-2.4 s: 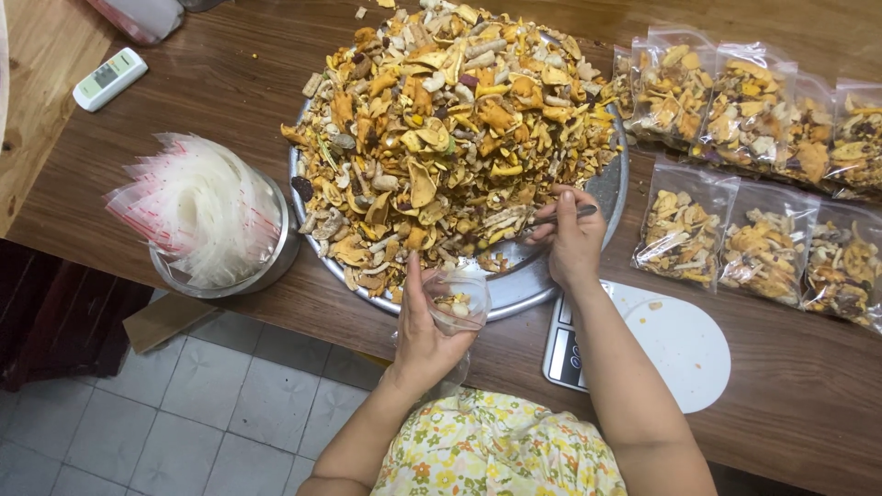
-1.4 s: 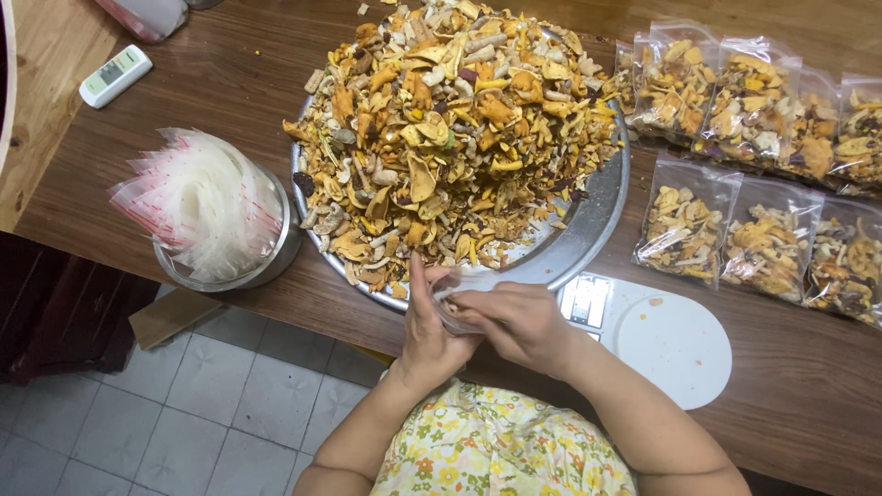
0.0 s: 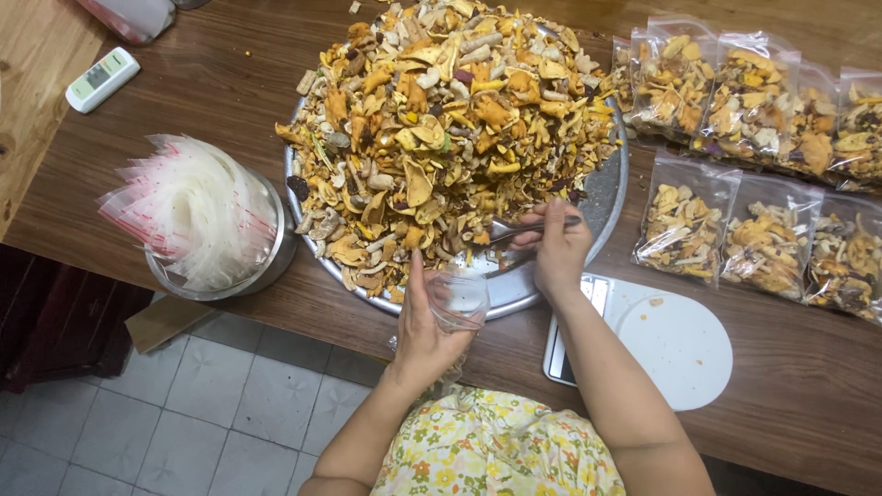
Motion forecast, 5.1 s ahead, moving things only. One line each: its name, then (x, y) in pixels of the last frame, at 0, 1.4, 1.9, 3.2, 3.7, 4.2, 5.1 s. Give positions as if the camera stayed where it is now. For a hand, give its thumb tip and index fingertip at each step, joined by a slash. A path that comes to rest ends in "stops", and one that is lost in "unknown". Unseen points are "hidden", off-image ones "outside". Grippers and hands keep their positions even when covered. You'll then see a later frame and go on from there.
metal spoon: (507, 233) (549, 233) (523, 226) (560, 230) (523, 237) (516, 272) (520, 245)
clear zip bag of dried fruit chips: (456, 303) (455, 307) (455, 304) (449, 310) (448, 308) (451, 308) (433, 339)
left hand: (474, 319)/(412, 252) (475, 318)/(405, 254) (477, 319)/(408, 253) (471, 322)/(396, 260) (469, 321)/(395, 260) (474, 319)/(402, 258) (471, 355)/(360, 272)
right hand: (564, 198)/(542, 208) (592, 185)/(574, 205) (568, 187)/(547, 204) (582, 206)/(574, 220) (574, 200)/(552, 211) (566, 241)/(544, 252) (565, 225)/(570, 216)

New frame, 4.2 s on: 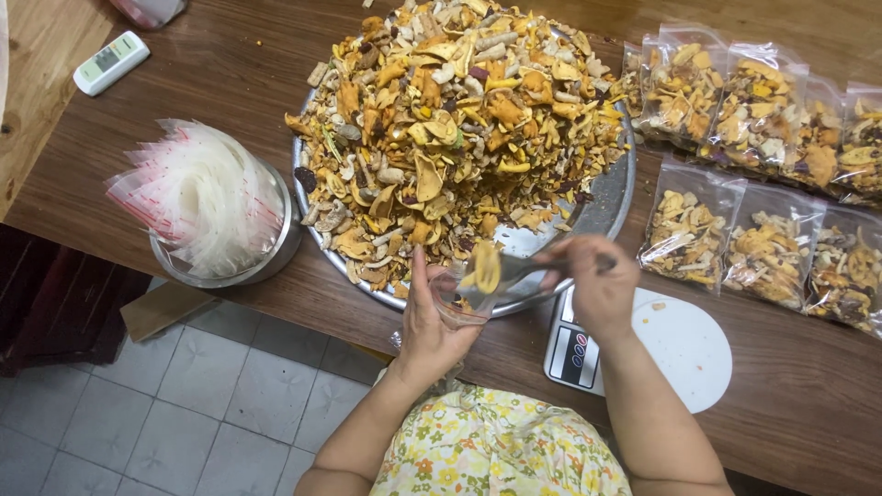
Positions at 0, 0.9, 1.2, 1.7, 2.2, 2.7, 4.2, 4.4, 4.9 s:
metal spoon: (526, 267) (530, 244) (576, 228) stops
clear zip bag of dried fruit chips: (460, 302) (445, 330) (473, 333) (613, 339) (687, 351) (688, 356) (552, 331) (551, 320) (554, 280)
left hand: (482, 313)/(414, 249) (481, 348)/(374, 261) (505, 352)/(419, 265) (590, 382)/(562, 274) (545, 325)/(514, 239) (543, 319)/(512, 236) (547, 292)/(555, 302) (539, 279)/(549, 281) (590, 356)/(542, 230)
right hand: (579, 238)/(555, 249) (574, 224)/(580, 215) (575, 280)/(571, 255) (678, 352)/(664, 330) (760, 384)/(753, 363) (829, 422)/(785, 399) (606, 312)/(650, 263) (566, 326)/(587, 282) (564, 301)/(556, 273)

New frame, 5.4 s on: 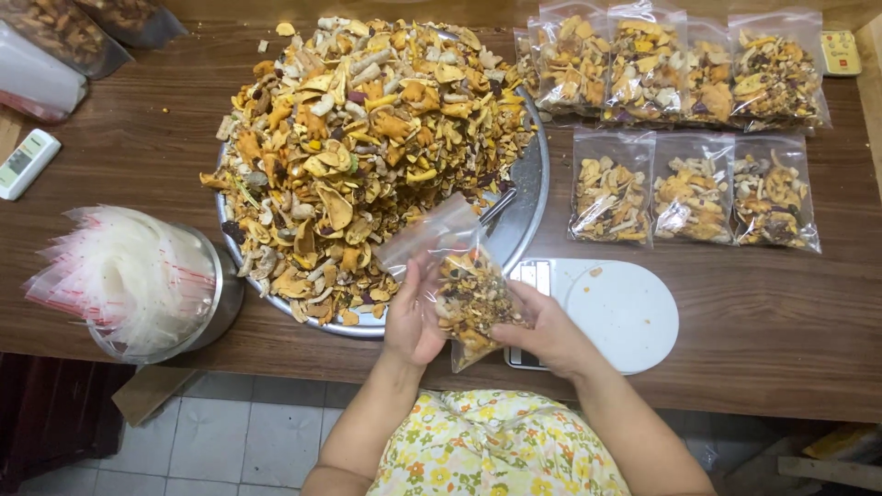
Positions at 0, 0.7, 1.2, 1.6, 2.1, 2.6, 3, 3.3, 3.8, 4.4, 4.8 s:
clear zip bag of dried fruit chips: (458, 282) (459, 286) (452, 299) (466, 314) (472, 324) (500, 317) (625, 208) (609, 165) (607, 167) (593, 168) (604, 177)
left hand: (409, 263)/(437, 243) (465, 312)/(455, 272) (415, 273)/(427, 258) (428, 274)/(445, 274) (447, 293)/(457, 277) (485, 318)/(473, 277) (467, 300)/(466, 275) (450, 288)/(453, 264) (455, 284)/(459, 264) (454, 296)/(460, 275) (393, 305)/(398, 288)
right hand: (486, 334)/(491, 280) (489, 331)/(502, 261) (489, 345)/(490, 307) (473, 334)/(485, 274) (456, 313)/(472, 284) (539, 256)/(528, 256) (692, 150)/(679, 156) (649, 110)/(640, 119) (603, 126)/(619, 101) (566, 160)/(586, 132) (523, 205)/(524, 168)

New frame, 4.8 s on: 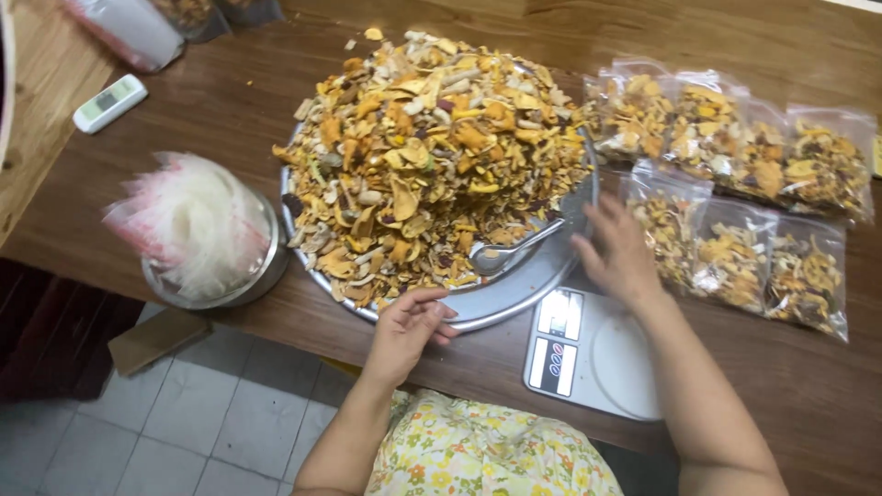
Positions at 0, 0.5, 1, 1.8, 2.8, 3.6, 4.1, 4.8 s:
metal spoon: (511, 249) (499, 265) (497, 267) (491, 290) (500, 287) (510, 258) stops
clear zip bag with red seal: hidden hidden hidden (163, 241) (112, 225) (449, 346) (440, 334) (445, 334)
left hand: (438, 309)/(443, 294) (349, 266)/(303, 241) (372, 262)/(317, 238) (170, 235)/(164, 244) (103, 253)/(116, 250) (436, 308)/(440, 301) (426, 320)/(427, 314) (456, 322)/(454, 338)
right hand: (576, 244)/(586, 209) (544, 274)/(553, 249) (525, 284)/(525, 274) (539, 313)/(536, 295) (542, 299)/(540, 284) (499, 328)/(495, 317) (469, 324)/(467, 311) (461, 347)/(457, 327)

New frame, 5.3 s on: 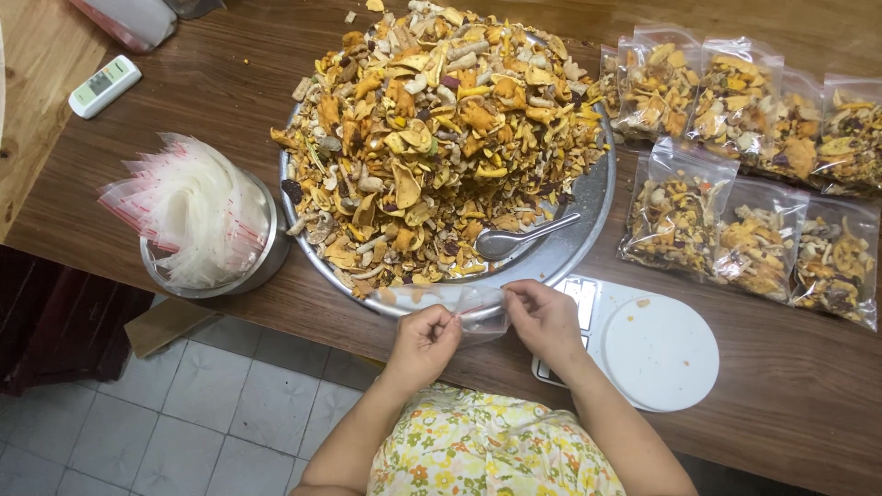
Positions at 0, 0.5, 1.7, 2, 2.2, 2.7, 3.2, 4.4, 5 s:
metal spoon: (522, 237) (522, 237) (516, 244) (502, 252) (559, 214) (546, 217) (507, 231) (468, 293) (613, 120)
clear zip bag with red seal: (478, 317) (486, 345) (456, 325) (457, 321) (446, 320) (444, 313) (446, 314) (456, 312) (444, 316)
left hand: (461, 320)/(453, 341) (481, 359)/(473, 374) (466, 342)/(423, 269) (468, 338)/(423, 269) (461, 337)/(410, 266) (458, 330)/(407, 261) (460, 329)/(410, 260) (475, 312)/(410, 249) (463, 326)/(406, 249)
right hand: (505, 301)/(498, 293) (498, 319)/(488, 296) (558, 240)/(565, 235) (523, 247)/(520, 239) (581, 215)/(578, 214) (570, 212)/(562, 216) (542, 216)/(530, 218) (504, 303)/(494, 300) (627, 142)/(627, 127)

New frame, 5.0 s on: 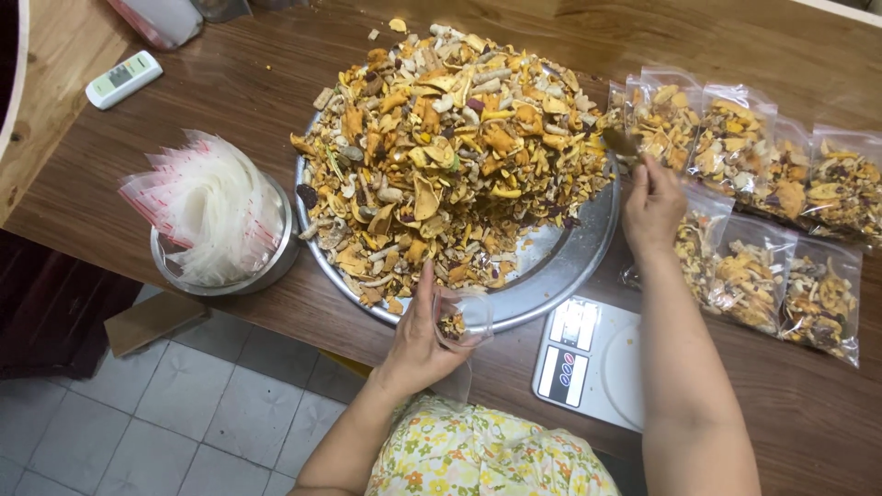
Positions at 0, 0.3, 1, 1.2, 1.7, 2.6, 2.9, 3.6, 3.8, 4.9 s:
metal spoon: (627, 150) (610, 160) (550, 247) (573, 236) (562, 253) (509, 294) (529, 273) (567, 241) (549, 269) (485, 311)
left hand: (476, 339)/(428, 259) (478, 337)/(435, 260) (482, 343)/(446, 263) (480, 338)/(440, 261) (472, 334)/(434, 263) (485, 326)/(433, 253) (483, 326)/(426, 254) (480, 331)/(431, 258) (481, 333)/(432, 259) (492, 326)/(440, 257)
right hand: (638, 171)/(638, 158) (613, 196)/(610, 184) (548, 269)/(547, 253) (586, 270)/(583, 255) (574, 269)/(570, 259) (544, 306)/(533, 297) (576, 294)/(566, 286) (597, 240)/(592, 232) (592, 238)/(583, 230) (513, 328)/(501, 317)

